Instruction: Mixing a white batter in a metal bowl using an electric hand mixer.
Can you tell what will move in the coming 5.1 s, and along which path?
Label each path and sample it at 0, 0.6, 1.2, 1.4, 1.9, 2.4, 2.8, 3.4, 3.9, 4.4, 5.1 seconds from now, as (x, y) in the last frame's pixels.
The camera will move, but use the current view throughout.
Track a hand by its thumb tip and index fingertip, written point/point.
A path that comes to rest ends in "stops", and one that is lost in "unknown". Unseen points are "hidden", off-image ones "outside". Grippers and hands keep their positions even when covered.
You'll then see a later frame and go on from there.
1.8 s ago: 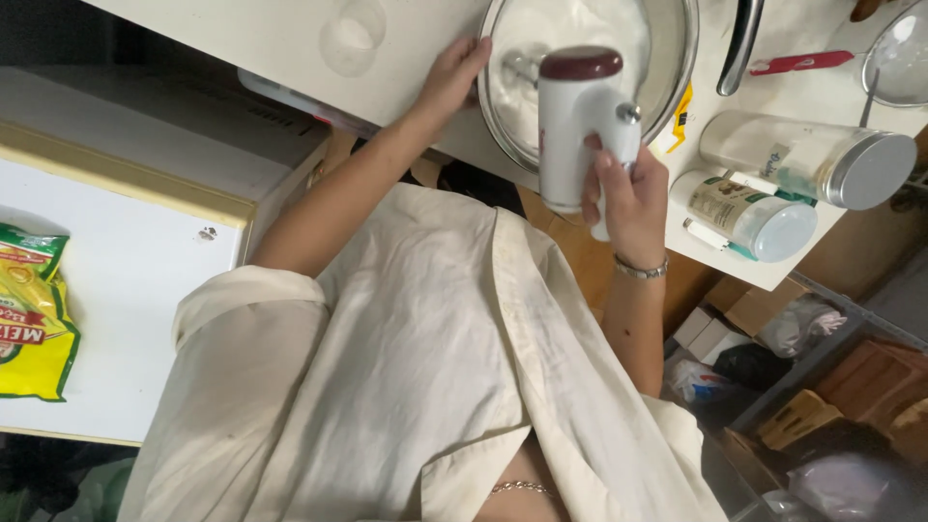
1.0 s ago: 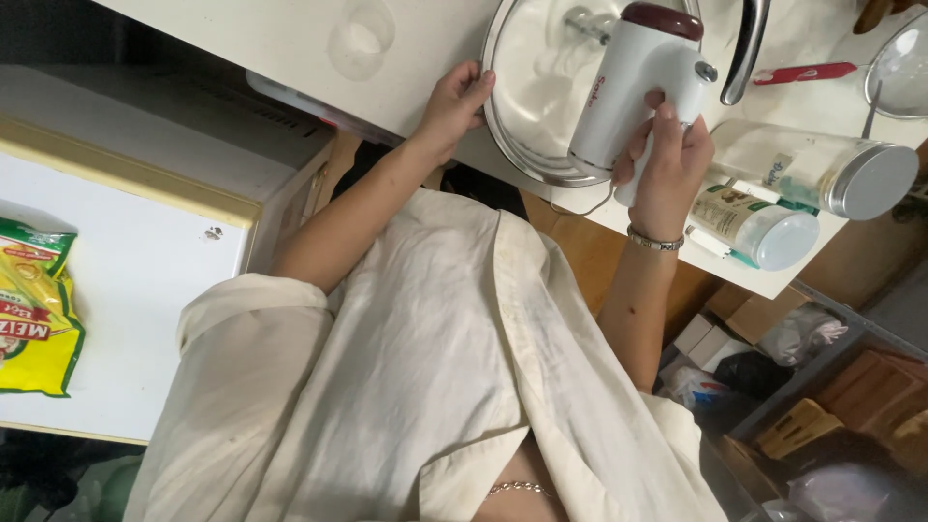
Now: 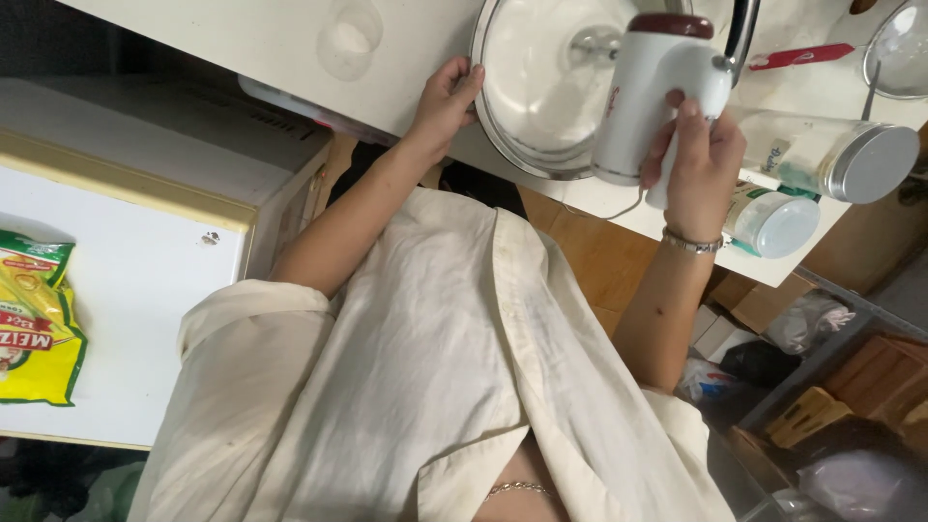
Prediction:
white and maroon electric hand mixer: (657, 101) (654, 161) (641, 67) (609, 69) (586, 148) (657, 156) (680, 84) (604, 144) (659, 157) (675, 70) (615, 119)
metal bowl of white batter: (579, 73) (580, 72) (577, 71) (580, 70) (577, 69) (585, 53) (591, 42) (602, 51) (588, 50) (596, 47) (600, 44)
left hand: (481, 69)/(481, 82) (481, 67)/(483, 80) (480, 69)/(481, 83) (481, 67)/(480, 83) (478, 66)/(477, 81) (479, 59)/(483, 67) (486, 41)/(493, 38) (501, 44)/(504, 53) (486, 47)/(491, 57) (490, 46)/(498, 55) (494, 41)/(498, 52)
right hand: (690, 103)/(664, 105) (688, 159)/(664, 159) (673, 58)/(650, 63) (632, 69)/(616, 71) (601, 167)/(590, 161) (676, 156)/(658, 171) (699, 84)/(679, 104) (613, 150)/(605, 161) (676, 157)/(660, 172) (698, 68)/(675, 92) (625, 131)/(613, 139)

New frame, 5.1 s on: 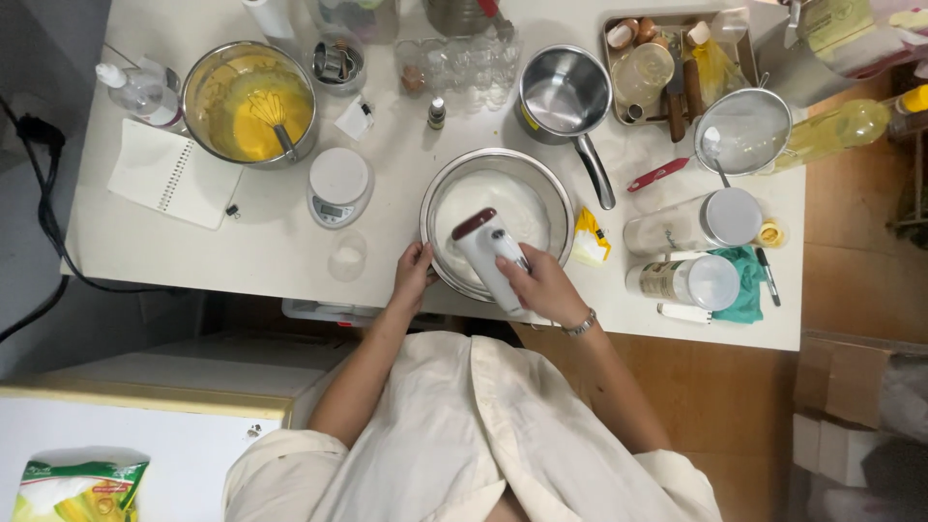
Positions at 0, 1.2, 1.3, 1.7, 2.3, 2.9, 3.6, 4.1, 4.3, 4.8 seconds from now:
white and maroon electric hand mixer: (493, 258) (514, 220) (503, 222) (496, 259) (549, 268) (540, 227) (501, 232) (511, 266) (525, 269) (551, 236)
right hand: (499, 262)/(502, 270) (522, 215)/(525, 231) (513, 220)/(515, 234) (506, 258)/(509, 270) (557, 262)/(565, 280) (547, 225)/(548, 234) (518, 232)/(516, 244) (518, 264)/(520, 270) (528, 263)/(532, 270) (552, 228)/(564, 243)

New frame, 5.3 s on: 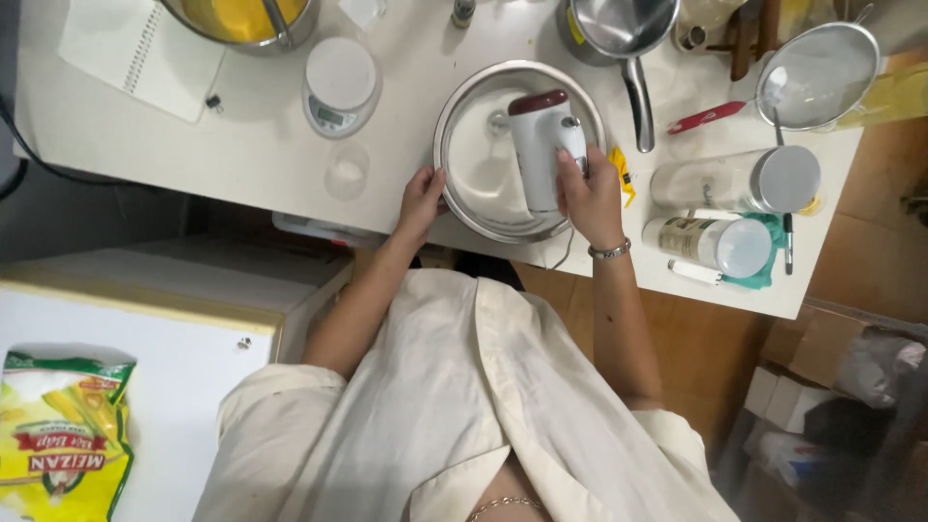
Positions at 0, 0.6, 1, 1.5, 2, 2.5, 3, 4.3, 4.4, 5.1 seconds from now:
white and maroon electric hand mixer: (547, 151) (544, 179) (555, 214) (539, 186) (523, 162) (519, 201) (560, 218) (587, 206) (589, 203) (559, 243)
left hand: (441, 172)/(445, 181) (443, 175)/(445, 188) (441, 176)/(446, 190) (441, 175)/(448, 185) (445, 178)/(449, 191) (442, 175)/(447, 187) (442, 174)/(447, 188) (443, 171)/(448, 186) (444, 172)/(449, 186) (433, 128)/(437, 130)
right hand: (561, 154)/(562, 169) (560, 181)/(555, 188) (570, 208)/(568, 222) (557, 182)/(551, 193) (541, 164)/(534, 171) (540, 204)/(535, 212) (577, 218)/(570, 226) (616, 225)/(596, 204) (609, 220)/(595, 204) (574, 282)/(575, 275)

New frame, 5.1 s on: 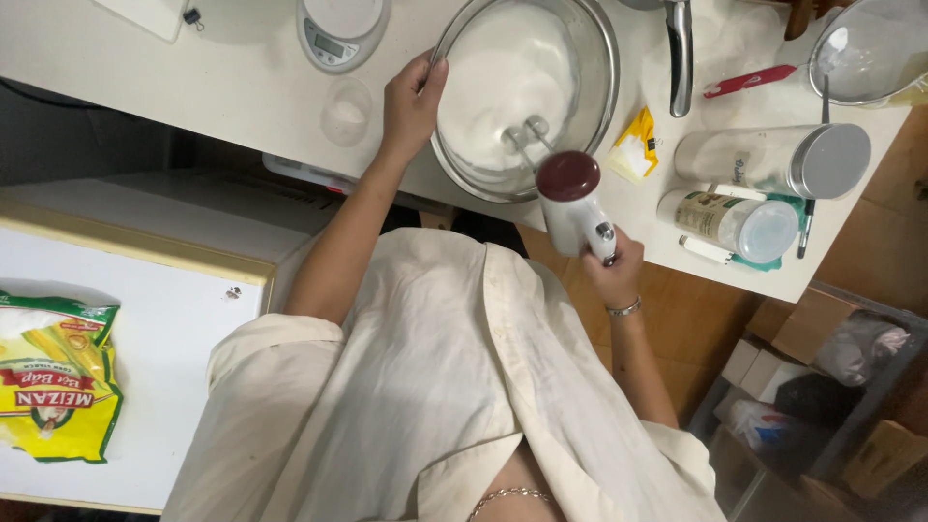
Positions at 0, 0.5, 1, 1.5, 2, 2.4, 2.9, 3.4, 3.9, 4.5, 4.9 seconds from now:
white and maroon electric hand mixer: (576, 207) (577, 210) (572, 210) (584, 190) (592, 152) (589, 154) (583, 188) (575, 210) (574, 190) (554, 127) (545, 125)
metal bowl of white batter: (523, 90) (528, 92) (529, 92) (529, 94) (529, 97) (529, 100) (526, 95) (521, 94) (534, 106) (522, 98) (522, 98)
left hand: (445, 62)/(449, 65) (451, 68)/(449, 51) (453, 71)/(454, 81) (452, 72)/(453, 85) (454, 74)/(455, 80) (453, 74)/(453, 83) (446, 70)/(449, 75) (441, 69)/(441, 50) (450, 87)/(452, 74) (431, 87)/(438, 104) (432, 87)/(440, 108)
right hand: (587, 251)/(589, 244) (583, 254)/(585, 252) (582, 254)/(582, 249) (591, 237)/(593, 232) (595, 203)/(598, 203) (593, 205)/(594, 208) (593, 235)/(591, 235) (584, 253)/(587, 253) (586, 235)/(584, 230) (567, 161)/(570, 154) (558, 159)/(567, 153)

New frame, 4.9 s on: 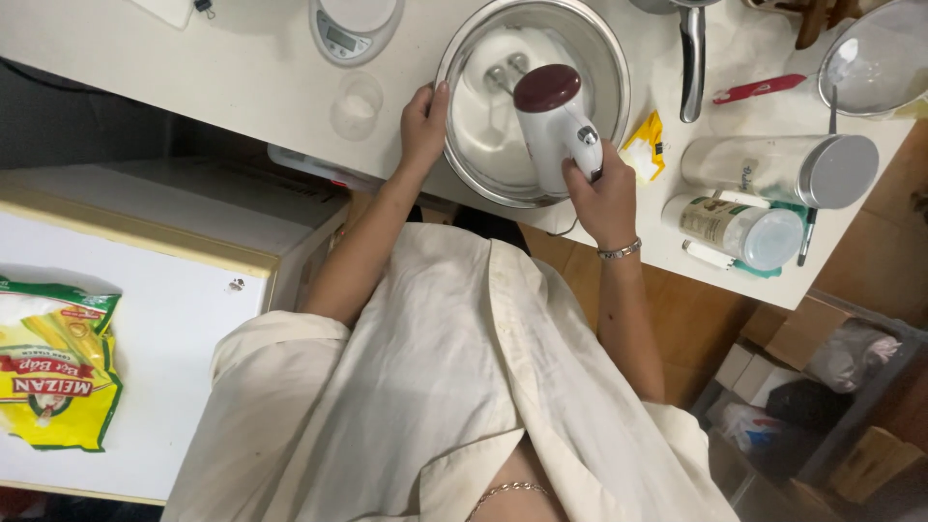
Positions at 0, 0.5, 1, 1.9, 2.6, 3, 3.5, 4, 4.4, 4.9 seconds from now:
white and maroon electric hand mixer: (557, 128) (563, 132) (588, 145) (589, 150) (589, 150) (587, 138) (574, 128) (593, 178) (582, 144) (550, 113)
right hand: (569, 162)/(578, 157) (575, 161)/(586, 155) (600, 164)/(615, 160) (595, 163)/(611, 159) (596, 164)/(612, 163) (596, 148)/(613, 145) (583, 134)/(600, 132) (603, 185)/(619, 180) (592, 152)/(611, 151) (557, 122)/(576, 120)

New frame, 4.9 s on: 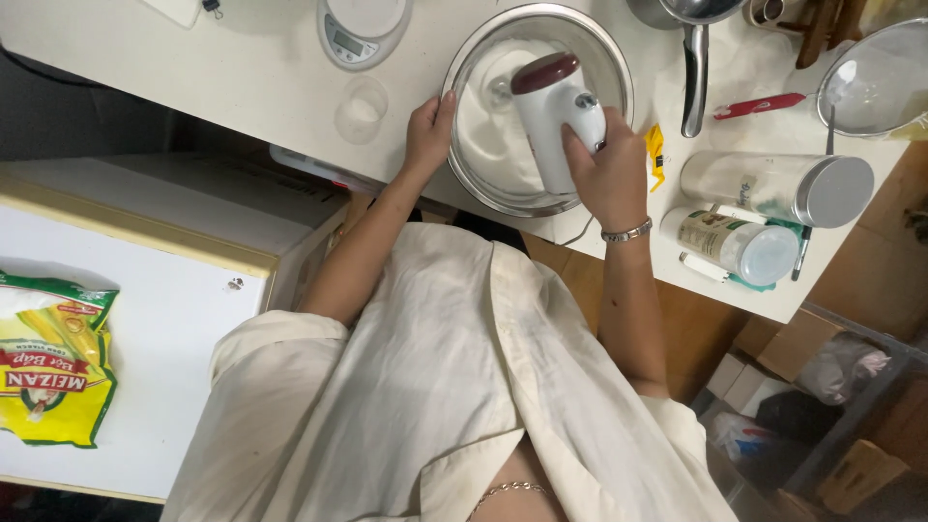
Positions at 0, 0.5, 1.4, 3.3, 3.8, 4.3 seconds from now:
white and maroon electric hand mixer: (558, 120) (546, 163) (594, 184) (595, 187) (571, 177) (567, 175)
metal bowl of white batter: (538, 110) (540, 112) (559, 115) stops
left hand: (452, 94)/(466, 110) (454, 94)/(466, 116) (561, 225)/(580, 141) (581, 179)/(581, 179) (559, 157)/(554, 164) (557, 155)/(550, 159)
right hand: (565, 130)/(584, 128) (556, 182)/(575, 171) (590, 216)/(613, 201) unknown

